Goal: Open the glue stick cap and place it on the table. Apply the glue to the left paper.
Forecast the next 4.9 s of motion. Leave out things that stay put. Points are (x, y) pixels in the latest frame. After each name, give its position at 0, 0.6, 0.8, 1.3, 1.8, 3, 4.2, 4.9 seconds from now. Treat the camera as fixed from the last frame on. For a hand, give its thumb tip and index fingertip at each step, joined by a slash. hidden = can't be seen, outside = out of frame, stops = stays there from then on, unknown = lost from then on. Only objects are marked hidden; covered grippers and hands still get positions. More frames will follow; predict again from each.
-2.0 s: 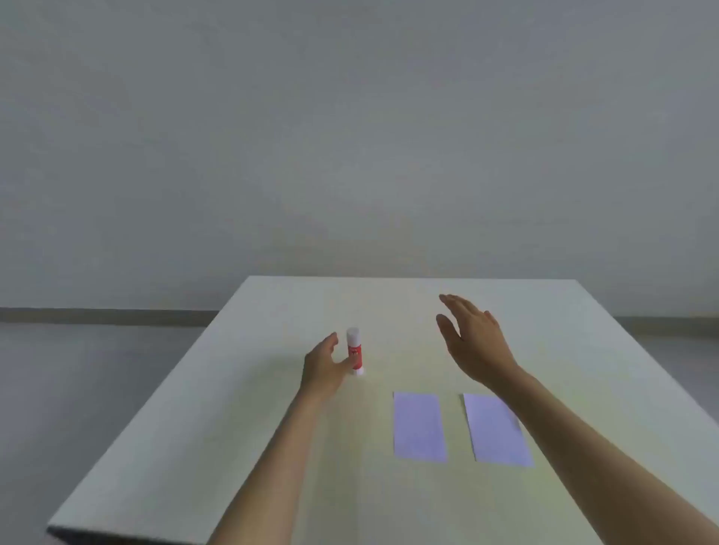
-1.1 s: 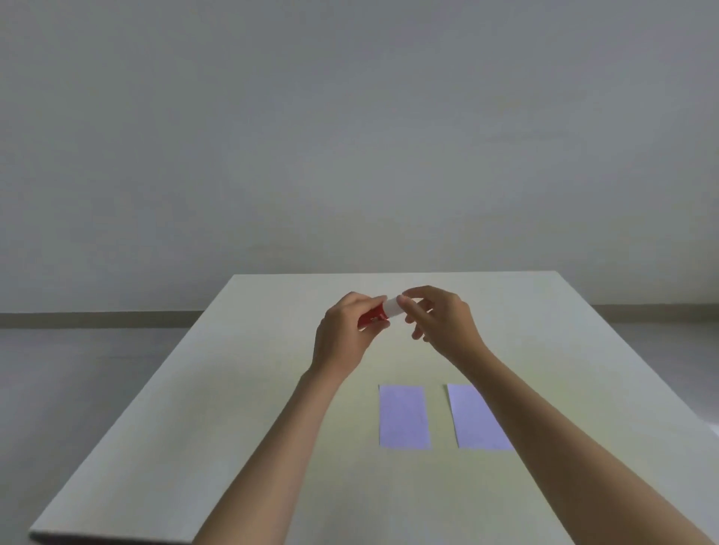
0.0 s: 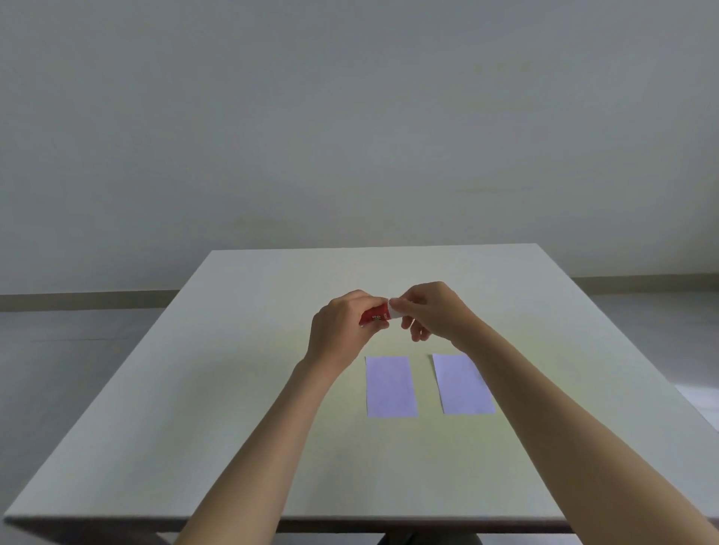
red and white glue stick: (375, 314) (369, 311) (365, 314) (363, 314) (365, 289) (365, 305) (421, 318) (397, 349)
small white glue cap: (397, 308) (480, 304) (489, 321) (491, 327) stops
left hand: (385, 319)/(387, 303) (379, 316)/(376, 310) (375, 320)/(372, 308) (372, 319)/(367, 308) (375, 281)/(364, 281) (359, 278)/(361, 274) (375, 399)/(371, 339) (371, 405)/(373, 353)
right hand: (394, 301)/(399, 317) (478, 305)/(480, 299) (495, 319)/(489, 315) (495, 326)/(491, 314) (362, 323)/(366, 301) (366, 329)/(356, 311) (425, 321)/(419, 318) (398, 352)/(393, 354)

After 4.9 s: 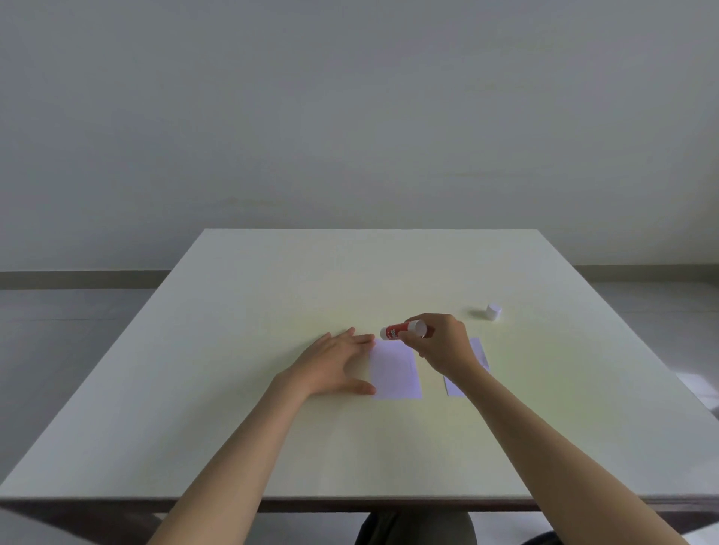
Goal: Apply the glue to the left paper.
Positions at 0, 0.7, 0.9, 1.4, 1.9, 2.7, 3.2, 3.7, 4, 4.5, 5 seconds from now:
red and white glue stick: (402, 330) (410, 330) (420, 330) (390, 342) (389, 370) (436, 366) (416, 343) (425, 360) (424, 355) (429, 348) (392, 344)
right hand: (403, 334)/(398, 335) (406, 334)/(403, 342) (420, 332)/(418, 340) (387, 344)/(390, 351) (391, 371)/(393, 378) (435, 364)/(440, 378) (415, 346)/(423, 358) (423, 362)/(429, 367) (423, 362)/(431, 369) (426, 350)/(434, 355) (388, 345)/(394, 353)

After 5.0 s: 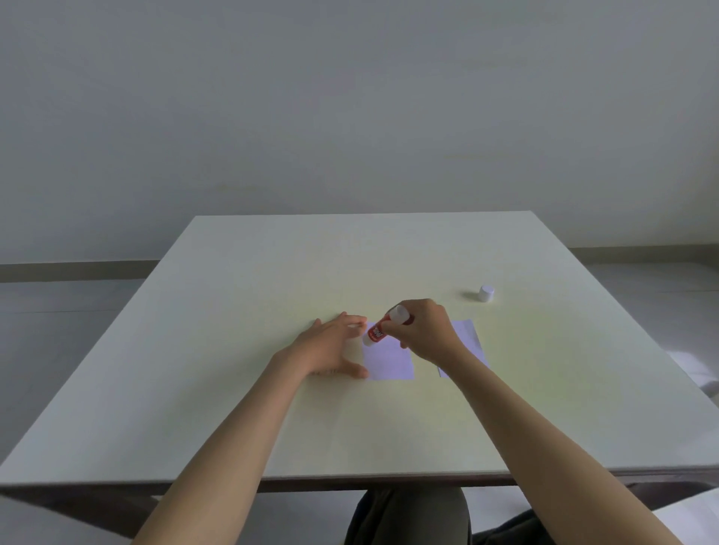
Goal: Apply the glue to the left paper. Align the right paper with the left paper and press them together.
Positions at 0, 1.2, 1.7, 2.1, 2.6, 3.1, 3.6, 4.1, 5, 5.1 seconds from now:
red and white glue stick: (384, 327) (436, 313) (421, 293) (375, 293) (316, 268) (327, 284) (327, 290) stops
pale purple paper sheet: (464, 345) (464, 345) (464, 345) (464, 345) (464, 345) (468, 333) (467, 337) (466, 325) (390, 319) (387, 323)
left hand: (369, 373)/(366, 322) (371, 372)/(368, 322) (388, 317)/(381, 297) (376, 291)/(378, 294) (316, 267)/(323, 273) (328, 285)/(334, 291) (328, 291)/(331, 298) (323, 289)/(302, 269) (355, 316)/(360, 322) (353, 323)/(360, 329)
right hand: (380, 328)/(386, 336) (443, 309)/(444, 321) (432, 295)/(430, 300) (387, 309)/(375, 302) (477, 316)/(488, 307) (453, 333)/(470, 317) (476, 329)/(467, 313) (485, 308)/(476, 293) (412, 320)/(405, 325) (410, 321)/(403, 327)

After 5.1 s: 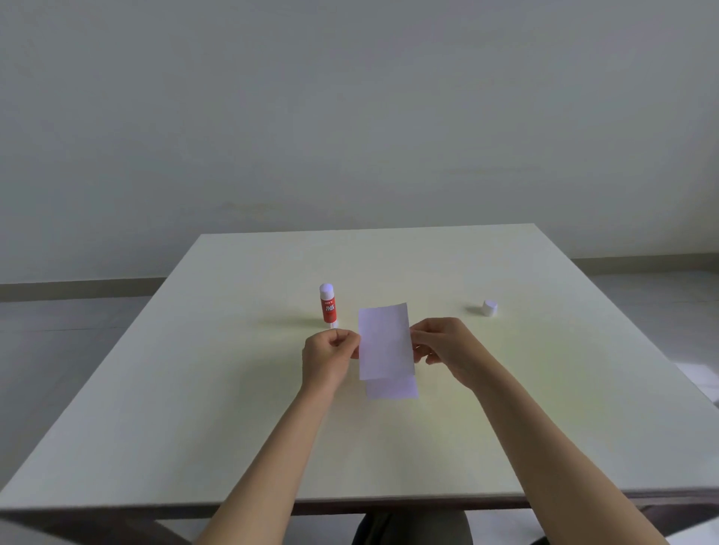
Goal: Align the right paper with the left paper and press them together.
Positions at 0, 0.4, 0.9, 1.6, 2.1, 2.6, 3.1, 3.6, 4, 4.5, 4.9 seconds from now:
pale purple paper sheet: (386, 342) (388, 353) (389, 361) (390, 363) (389, 365) stops
left hand: (355, 340)/(362, 345) (360, 349)/(365, 355) (361, 356)/(364, 364) (361, 359)/(360, 366) (359, 363)/(358, 356) (377, 379)/(376, 345) (376, 387)/(374, 353) (376, 387)/(375, 343) stops
right hand: (412, 337)/(405, 343) (411, 349)/(411, 354) (412, 359)/(416, 363) (414, 363)/(416, 364) (414, 366)/(420, 364) (414, 364)/(416, 361) (408, 363)/(383, 344) (425, 370)/(401, 375) (435, 397)/(419, 411) (414, 397)/(387, 403) (440, 393)/(421, 396)

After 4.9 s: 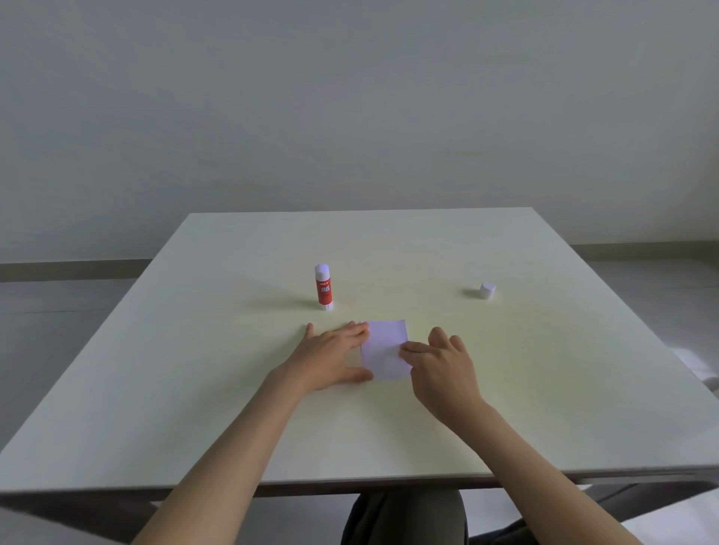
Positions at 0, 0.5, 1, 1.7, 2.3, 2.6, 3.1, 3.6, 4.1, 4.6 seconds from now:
right hand: (437, 375)/(418, 378) (427, 359)/(415, 370) (402, 371)/(384, 387) (389, 347)/(386, 365) (440, 369)/(427, 379) (423, 389)/(408, 399) (400, 370)/(373, 378) (405, 374)/(389, 383) (421, 350)/(401, 352) (422, 336)/(398, 330)

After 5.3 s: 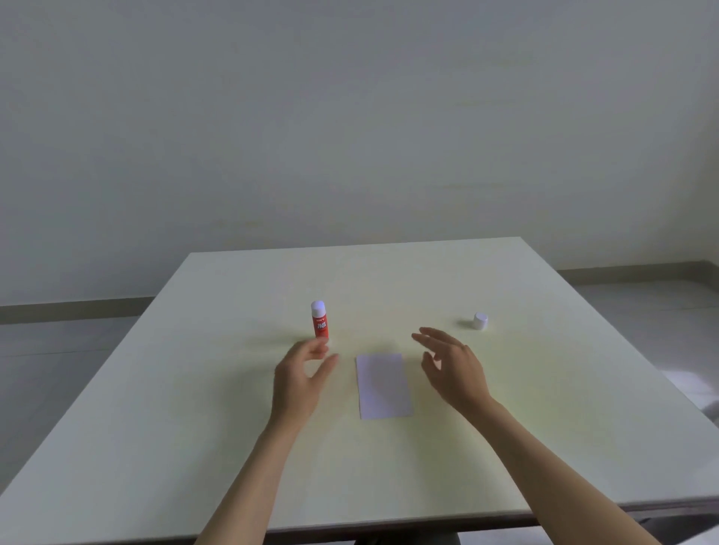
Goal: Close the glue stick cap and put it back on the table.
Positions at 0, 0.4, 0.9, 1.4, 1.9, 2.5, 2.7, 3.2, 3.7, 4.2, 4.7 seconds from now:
red and white glue stick: (320, 324) (320, 324) (321, 323) (360, 324) (374, 335) (379, 337) (366, 332) (357, 330) (356, 331) (358, 336) (361, 337)
small white glue cap: (480, 321) (480, 321) (480, 323) (450, 323) (404, 322) (408, 319) (416, 309) (405, 298) (386, 308) (383, 321) (386, 322)
left hand: (335, 356)/(328, 341) (326, 330)/(309, 316) (324, 330)/(328, 341) (363, 333)/(361, 325) (376, 344)/(374, 333) (381, 344)/(386, 331) (372, 338)/(373, 330) (363, 339)/(362, 319) (361, 339)/(361, 316) (362, 343)/(365, 322) (366, 345)/(370, 325)
right hand: (429, 354)/(411, 333) (475, 330)/(481, 307) (483, 327)/(479, 318) (415, 317)/(406, 320) (364, 320)/(369, 320) (376, 323)/(369, 310) (405, 314)/(388, 293) (396, 295)/(394, 285) (381, 312)/(374, 290) (377, 320)/(384, 320) (377, 317)/(396, 331)

